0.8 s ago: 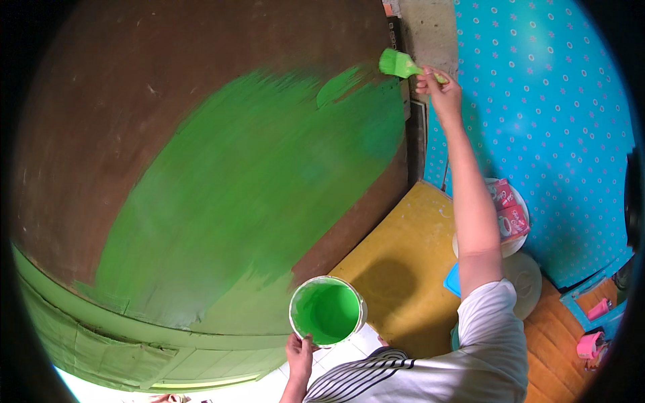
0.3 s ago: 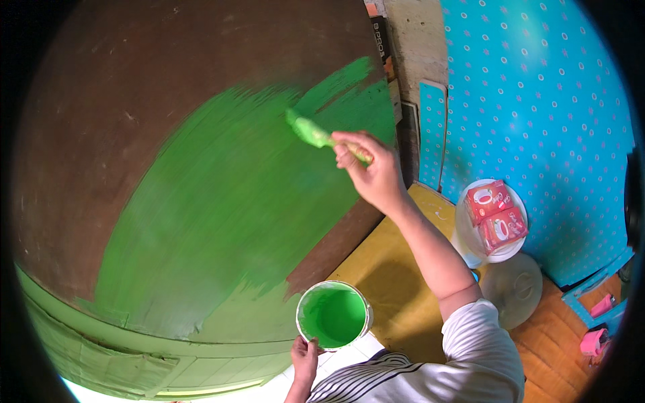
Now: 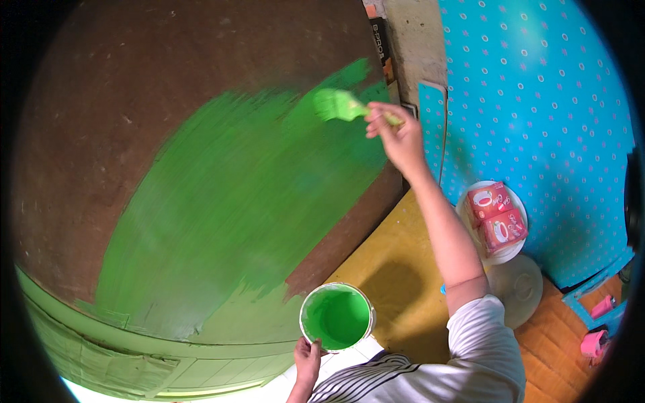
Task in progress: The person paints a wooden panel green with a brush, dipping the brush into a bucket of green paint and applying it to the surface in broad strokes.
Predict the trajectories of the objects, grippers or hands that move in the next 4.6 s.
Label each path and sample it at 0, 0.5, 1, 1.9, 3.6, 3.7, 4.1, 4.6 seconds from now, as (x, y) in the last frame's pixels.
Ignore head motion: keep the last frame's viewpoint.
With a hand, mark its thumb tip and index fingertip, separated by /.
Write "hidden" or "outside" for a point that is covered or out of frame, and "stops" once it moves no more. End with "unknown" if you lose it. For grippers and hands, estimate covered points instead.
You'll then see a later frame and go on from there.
green paintbrush: (349, 107) (379, 92) (377, 96) (382, 96) (397, 77) (400, 75) (292, 181) (378, 89)
right hand: (374, 114)/(370, 107) (389, 97)/(388, 92) (396, 103)/(393, 97) (399, 98)/(397, 93) (406, 86)/(405, 82) (413, 80)/(413, 77) (314, 199)/(311, 186) (393, 97)/(395, 91)

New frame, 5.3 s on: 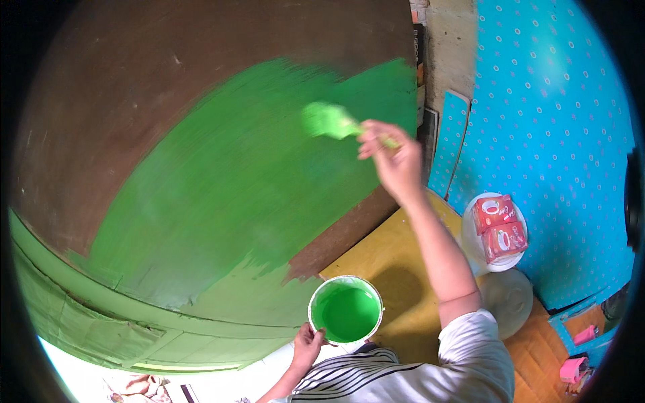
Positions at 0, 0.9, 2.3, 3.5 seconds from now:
green paintbrush: (341, 124) (376, 115) (366, 352) outside
white bucket of green paint: (346, 310) (347, 309) (352, 330) outside
left hand: (322, 328)/(320, 330) (324, 326)/(321, 330) (324, 330)/(317, 332) outside
right hand: (368, 135)/(364, 126) (399, 126)/(396, 117) (376, 359)/(384, 358) outside

